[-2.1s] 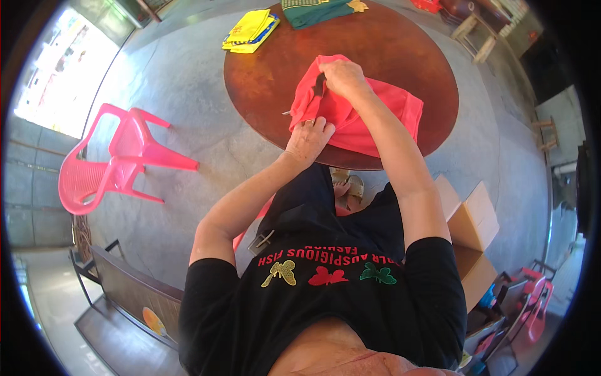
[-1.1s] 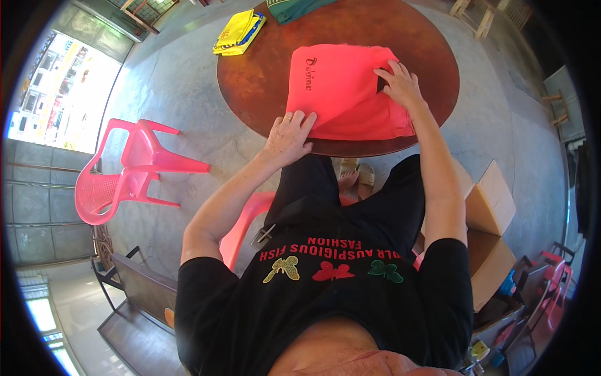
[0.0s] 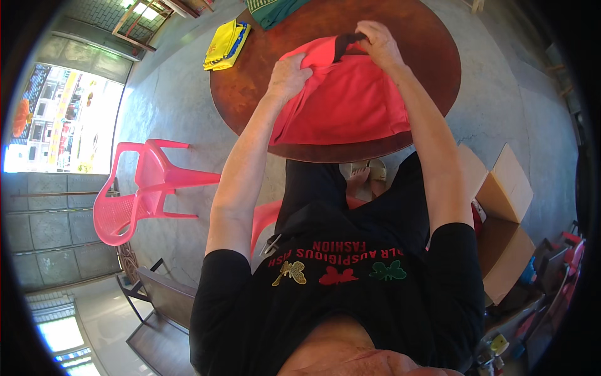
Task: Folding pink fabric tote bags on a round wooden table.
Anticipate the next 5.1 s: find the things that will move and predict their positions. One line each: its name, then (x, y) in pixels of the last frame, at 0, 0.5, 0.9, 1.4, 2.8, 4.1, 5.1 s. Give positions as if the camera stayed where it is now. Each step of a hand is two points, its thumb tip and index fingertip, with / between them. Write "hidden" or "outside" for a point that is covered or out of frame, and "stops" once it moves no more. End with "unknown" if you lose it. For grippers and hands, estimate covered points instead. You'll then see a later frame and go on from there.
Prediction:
pink fabric item with black stripe and lettering: (342, 94) (344, 98) (343, 94) (345, 96) (330, 89) (331, 97) (352, 98)
left hand: (308, 73)/(306, 63) (327, 111)/(316, 84) (327, 110)/(314, 86) (326, 113)/(314, 88) (303, 83)/(285, 74) (329, 100)/(304, 83) (355, 66)/(341, 50)
right hand: (360, 44)/(357, 32) (407, 84)/(399, 60) (365, 92)/(364, 68) (382, 89)/(388, 67) (328, 88)/(323, 63) (364, 140)/(355, 124) (381, 124)/(380, 101)

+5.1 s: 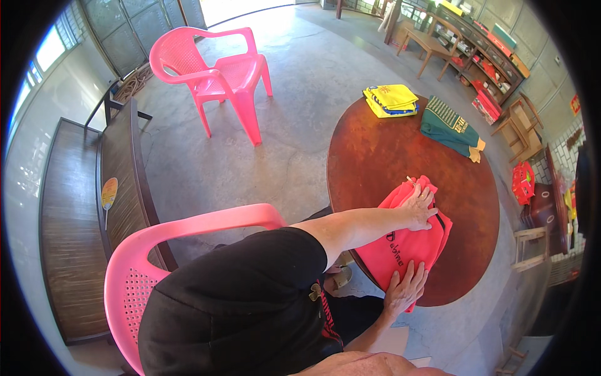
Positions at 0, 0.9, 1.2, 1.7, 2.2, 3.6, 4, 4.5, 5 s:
pink fabric item with black stripe and lettering: (406, 240) (397, 238) (400, 243) (400, 242) (394, 241) (404, 243) (399, 239) (409, 218) (407, 216)
left hand: (430, 227)/(436, 209) (390, 226)/(400, 209) (375, 215)/(388, 198) (383, 214)/(395, 192) (413, 222)/(422, 207) (366, 235)/(387, 221) (365, 232)/(385, 217) (368, 187)/(364, 164) (361, 162)/(361, 156)
right hand: (399, 273)/(415, 263) (405, 244)/(422, 233) (420, 262)/(436, 255) (424, 258)/(442, 254) (419, 236)/(436, 226) (385, 270)/(404, 260) (393, 277)/(412, 266) (379, 208)/(401, 189) (365, 196)/(385, 184)

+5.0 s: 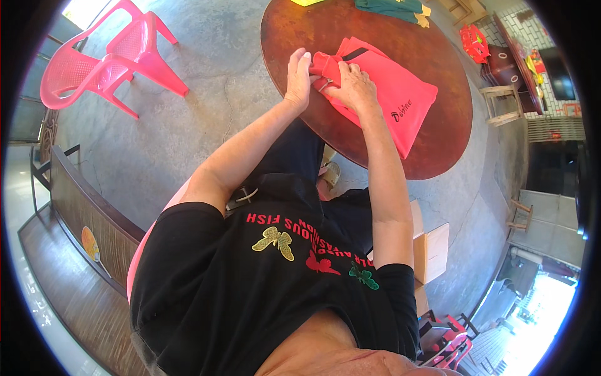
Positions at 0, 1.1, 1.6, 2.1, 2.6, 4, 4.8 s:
pink fabric item with black stripe and lettering: (380, 94) (400, 109) (400, 113) (377, 99) (370, 91) stops
left hand: (308, 54)/(304, 49) (325, 82)/(324, 61) (345, 66)/(330, 51) (307, 52)/(298, 44) (301, 60)/(293, 45) (323, 47)/(310, 55) (278, 53)/(276, 51)
right hand: (327, 88)/(342, 68) (465, 164)/(465, 157) (457, 187)/(451, 181) (448, 173)/(450, 172) (423, 125)/(438, 112) (418, 131)/(429, 123) (418, 131)/(429, 123)

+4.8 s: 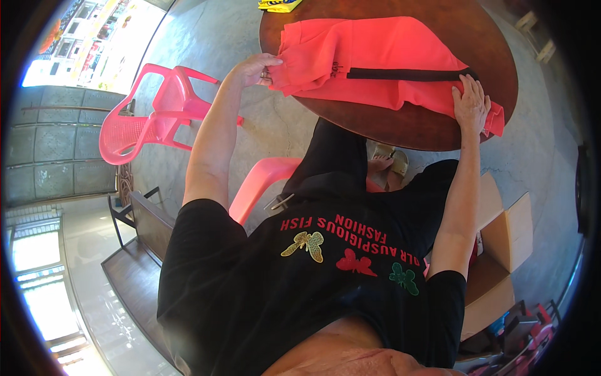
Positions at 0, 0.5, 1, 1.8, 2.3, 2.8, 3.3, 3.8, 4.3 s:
left hand: (281, 65)/(281, 63) (260, 59)/(261, 54) (266, 63)/(265, 58) (337, 57)/(324, 37) (349, 59)/(341, 37) (365, 73)/(360, 48) (424, 29)/(418, 22) (430, 35)/(428, 28) (449, 68)/(446, 46)

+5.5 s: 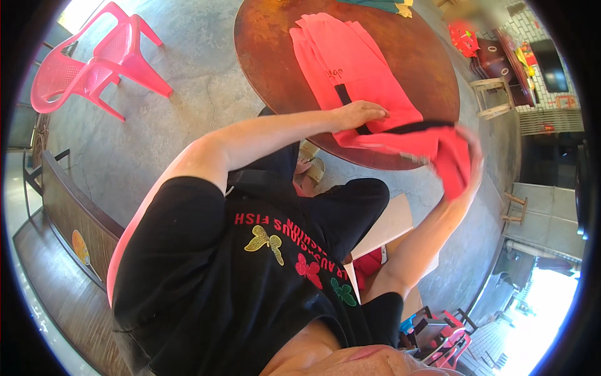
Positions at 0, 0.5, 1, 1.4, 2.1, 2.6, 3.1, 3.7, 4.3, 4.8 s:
pink fabric item with black stripe and lettering: (366, 94) (350, 74) (346, 84) (343, 87) (348, 89) (353, 85) (351, 79) (353, 93) (348, 89) (353, 94)
left hand: (382, 116)/(389, 117) (339, 70)/(366, 85) (321, 61)/(333, 84) (325, 65)/(324, 60) (350, 47)/(340, 34) (360, 70)/(369, 46) (345, 106)/(356, 82) (323, 101)/(338, 86) (352, 137)/(360, 100) (348, 143)/(360, 116)
right hand: (476, 148)/(454, 127) (391, 66)/(398, 54) (371, 136)/(388, 126) (364, 123)/(378, 123) (371, 107)/(385, 104) (372, 106)/(388, 101) (348, 123)/(362, 107) (349, 137)/(361, 117) (353, 83)/(365, 70) (359, 114)/(378, 94)

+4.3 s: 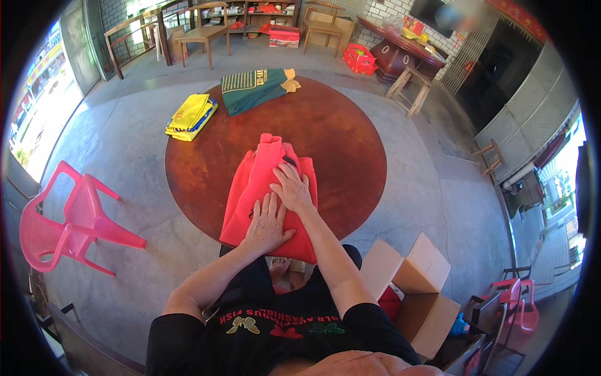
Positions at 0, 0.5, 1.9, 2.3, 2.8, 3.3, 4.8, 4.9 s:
pink fabric item with black stripe and lettering: (270, 196) (274, 200) (278, 198) (280, 197) (279, 195) (282, 193) (284, 202) (279, 202)
left hand: (293, 232)/(283, 200) (292, 238)/(290, 212) (293, 178)/(290, 157) (301, 177)/(302, 157) (302, 193)/(312, 175) (258, 208)/(255, 184) (263, 174)/(257, 159) (265, 180)/(261, 162)
right hand: (272, 187)/(277, 170) (285, 214)/(291, 189) (286, 224)/(292, 199) (279, 221)/(293, 198) (262, 227)/(269, 207) (305, 192)/(313, 176) (324, 197)/(331, 179) (323, 195)/(330, 178)

